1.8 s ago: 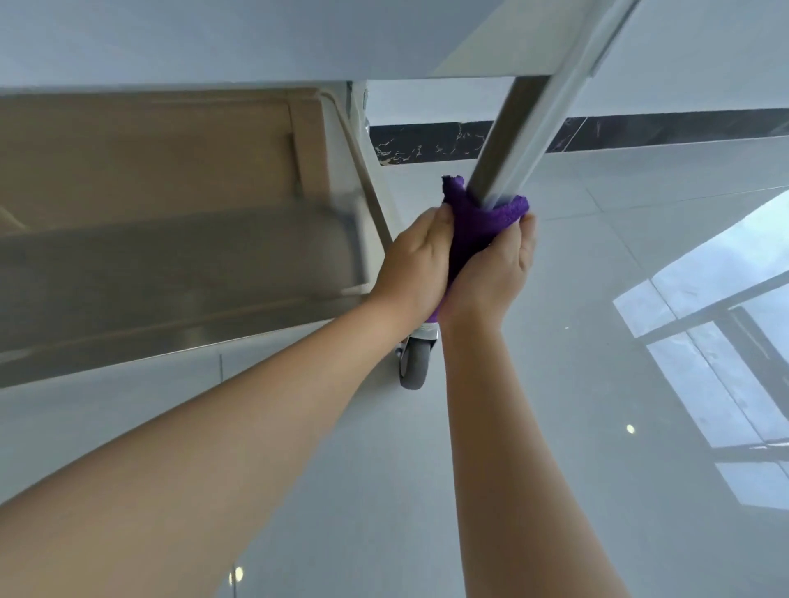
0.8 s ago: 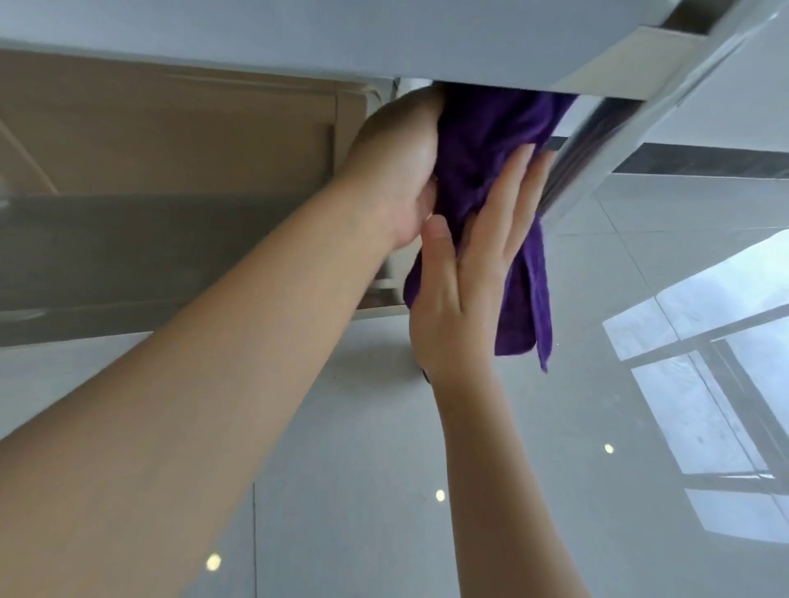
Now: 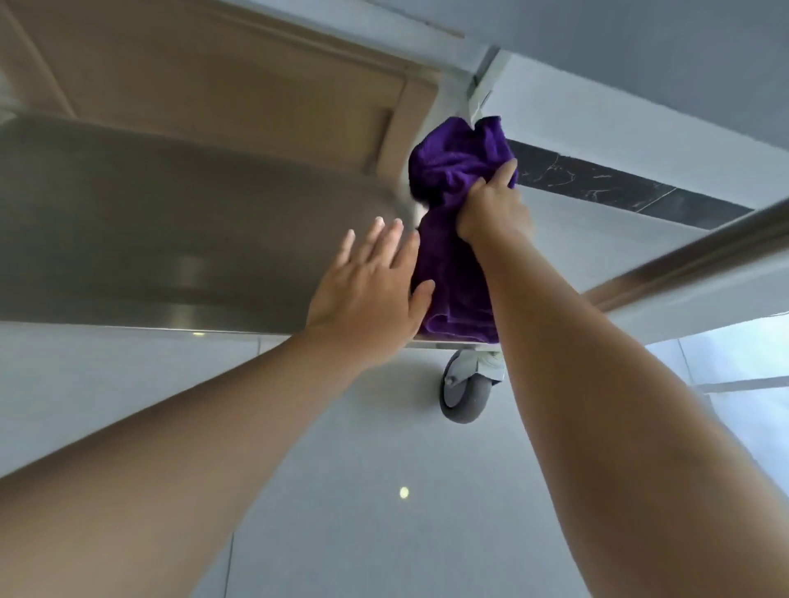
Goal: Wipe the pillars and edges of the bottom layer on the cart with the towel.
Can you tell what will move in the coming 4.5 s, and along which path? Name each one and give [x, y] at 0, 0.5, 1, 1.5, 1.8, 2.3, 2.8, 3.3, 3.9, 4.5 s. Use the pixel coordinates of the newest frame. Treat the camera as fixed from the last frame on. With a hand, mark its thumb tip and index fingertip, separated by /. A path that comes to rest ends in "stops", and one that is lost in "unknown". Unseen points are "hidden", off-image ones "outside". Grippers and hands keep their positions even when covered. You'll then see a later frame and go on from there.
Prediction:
purple towel: [454, 216] [460, 217] [439, 276] [225, 228] [58, 187] outside [137, 272] [113, 272] outside outside
left hand: [428, 273]/[414, 218] [431, 270]/[418, 208] [322, 258]/[331, 234] outside outside outside [65, 260]/[70, 187] [61, 317]/[43, 215] outside outside
right hand: [473, 210]/[494, 170] [485, 181]/[505, 177] [439, 255]/[475, 225] [163, 149]/[217, 118] outside/[5, 63] outside [109, 335]/[149, 239] [126, 364]/[180, 289] outside outside

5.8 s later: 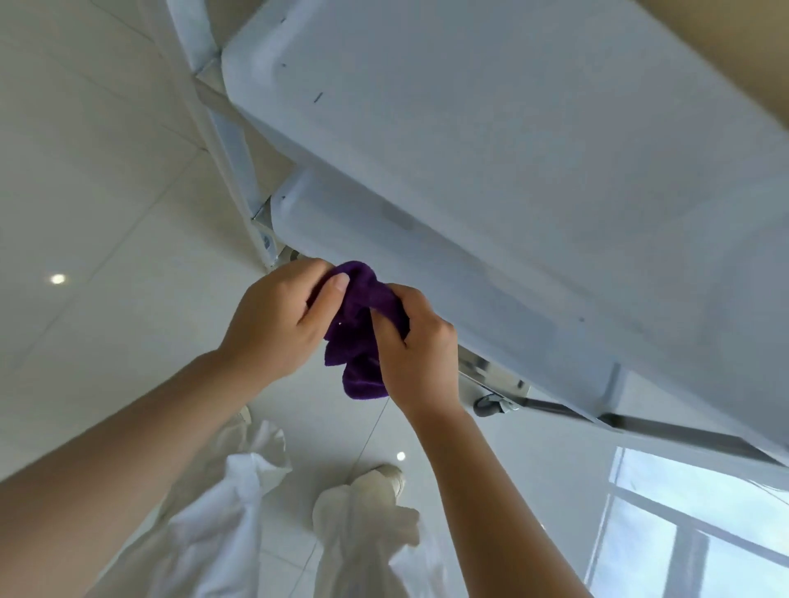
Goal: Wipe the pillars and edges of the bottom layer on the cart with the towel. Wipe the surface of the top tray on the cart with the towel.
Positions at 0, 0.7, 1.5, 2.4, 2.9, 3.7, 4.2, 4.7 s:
purple towel: [361, 327] [357, 34] [599, 130] outside outside [787, 382] [743, 299] [539, 123]
left hand: [338, 269]/[326, 299] [279, 49]/outside [587, 176]/[574, 144] [739, 307]/[711, 273] [721, 315]/[699, 281] [718, 315]/[695, 282] [616, 245]/[600, 232] [403, 139]/[404, 95]
right hand: [383, 307]/[372, 289] [295, 96]/[334, 31] [536, 189]/[570, 137] outside outside outside [671, 266]/[731, 262] [444, 111]/[510, 88]

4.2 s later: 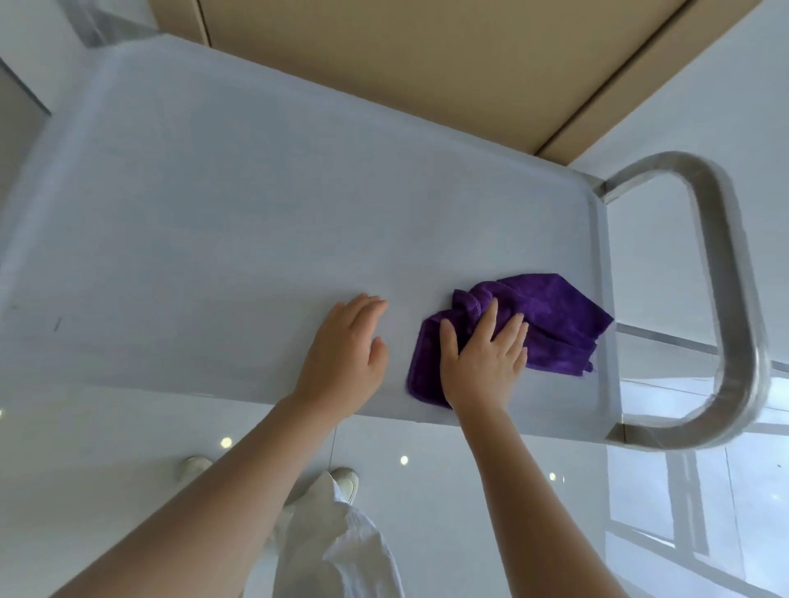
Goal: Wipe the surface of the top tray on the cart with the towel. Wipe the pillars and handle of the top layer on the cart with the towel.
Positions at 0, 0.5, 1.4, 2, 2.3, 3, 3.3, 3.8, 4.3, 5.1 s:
purple towel: [508, 330] [273, 257] [41, 113] outside outside outside outside [62, 351] [107, 359] [160, 379]
left hand: [374, 336]/[377, 312] [138, 324]/[137, 276] outside outside outside outside outside [68, 354]/[71, 338] [112, 364]/[122, 364] [161, 374]/[164, 368]
right hand: [447, 319]/[498, 296] [183, 274]/[245, 226] outside/[1, 84] outside outside [50, 417]/[25, 406] [61, 392]/[31, 340] [105, 382]/[88, 338] [141, 398]/[131, 362] [184, 397]/[176, 370]

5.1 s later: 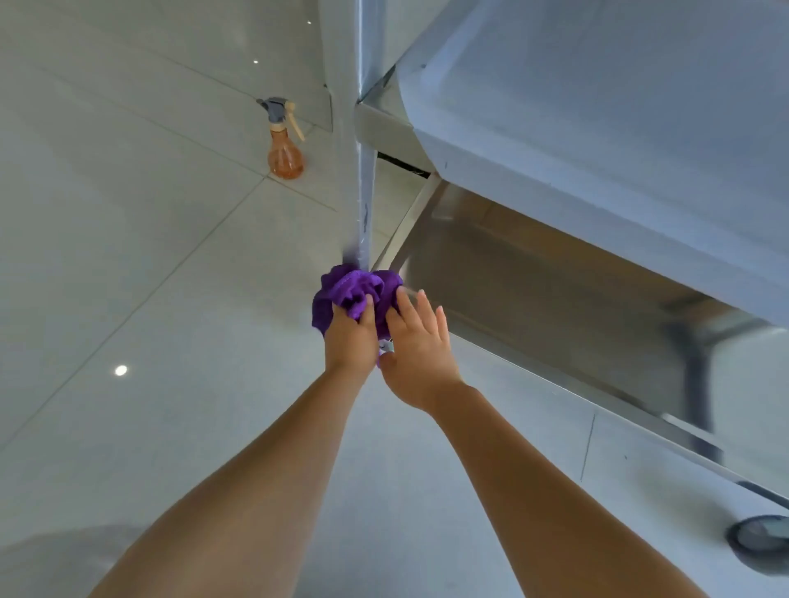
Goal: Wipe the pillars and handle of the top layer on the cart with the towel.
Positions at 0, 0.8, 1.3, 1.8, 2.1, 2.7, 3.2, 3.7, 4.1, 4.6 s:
purple towel: [359, 298] hidden hidden hidden hidden hidden hidden hidden outside outside

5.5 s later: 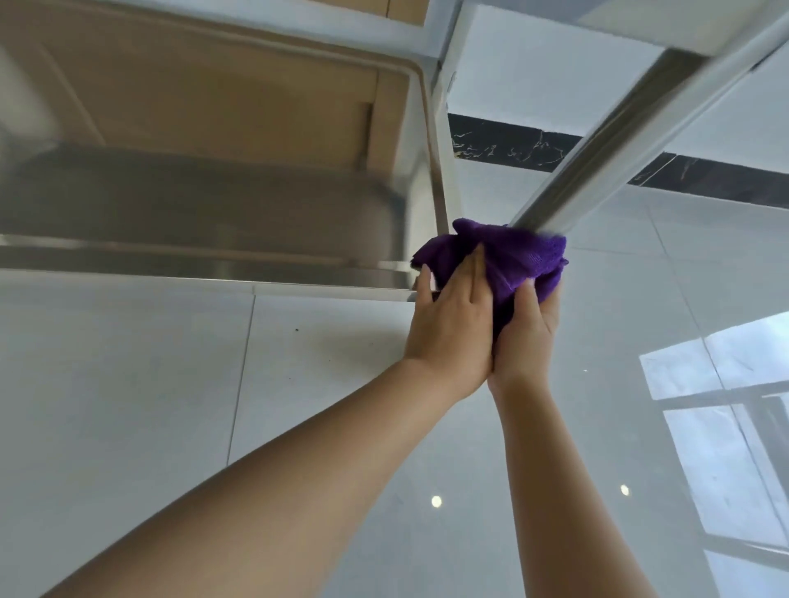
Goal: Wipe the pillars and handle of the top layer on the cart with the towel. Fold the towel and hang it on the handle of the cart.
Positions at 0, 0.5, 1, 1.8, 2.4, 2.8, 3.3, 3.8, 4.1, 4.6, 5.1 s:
purple towel: [499, 263] [493, 306] hidden hidden hidden hidden hidden hidden hidden hidden hidden
left hand: [486, 303]/[485, 236] [456, 328]/[494, 271] unknown
right hand: [516, 270]/[514, 246] [493, 324]/[477, 330] unknown

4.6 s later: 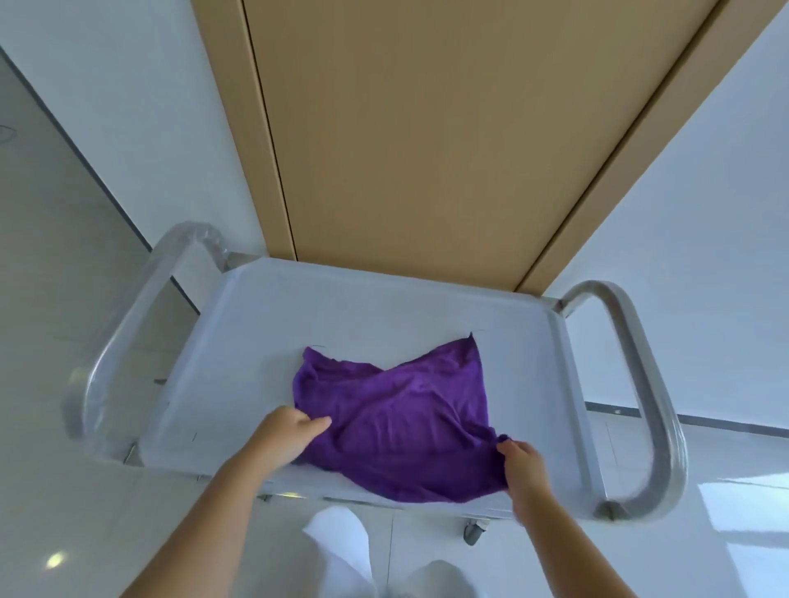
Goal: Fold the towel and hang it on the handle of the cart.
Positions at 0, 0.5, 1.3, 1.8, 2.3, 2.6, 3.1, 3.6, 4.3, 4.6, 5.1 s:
purple towel: [401, 422] [391, 419] [275, 368] [247, 313] [229, 382] [236, 396] [211, 255] [170, 247] [128, 425] [150, 429] [102, 390]
left hand: [326, 421]/[300, 436] [330, 399]/[324, 374] [206, 383]/[193, 377] [171, 384]/[146, 377] [150, 378]/[159, 383] [184, 367]/[169, 361] [160, 310]/[151, 293] [117, 324]/[109, 318] [14, 480]/[32, 450] [53, 480]/[78, 464] [26, 361]/[56, 338]
right hand: [496, 450]/[490, 448] [405, 412]/[418, 379] [226, 405]/[218, 367] [191, 308]/[209, 290] [154, 425]/[144, 390] [190, 436]/[181, 410] [201, 208]/[196, 212] [141, 256]/[138, 262] [140, 529]/[91, 516] [185, 498]/[155, 501] [87, 354]/[82, 362]

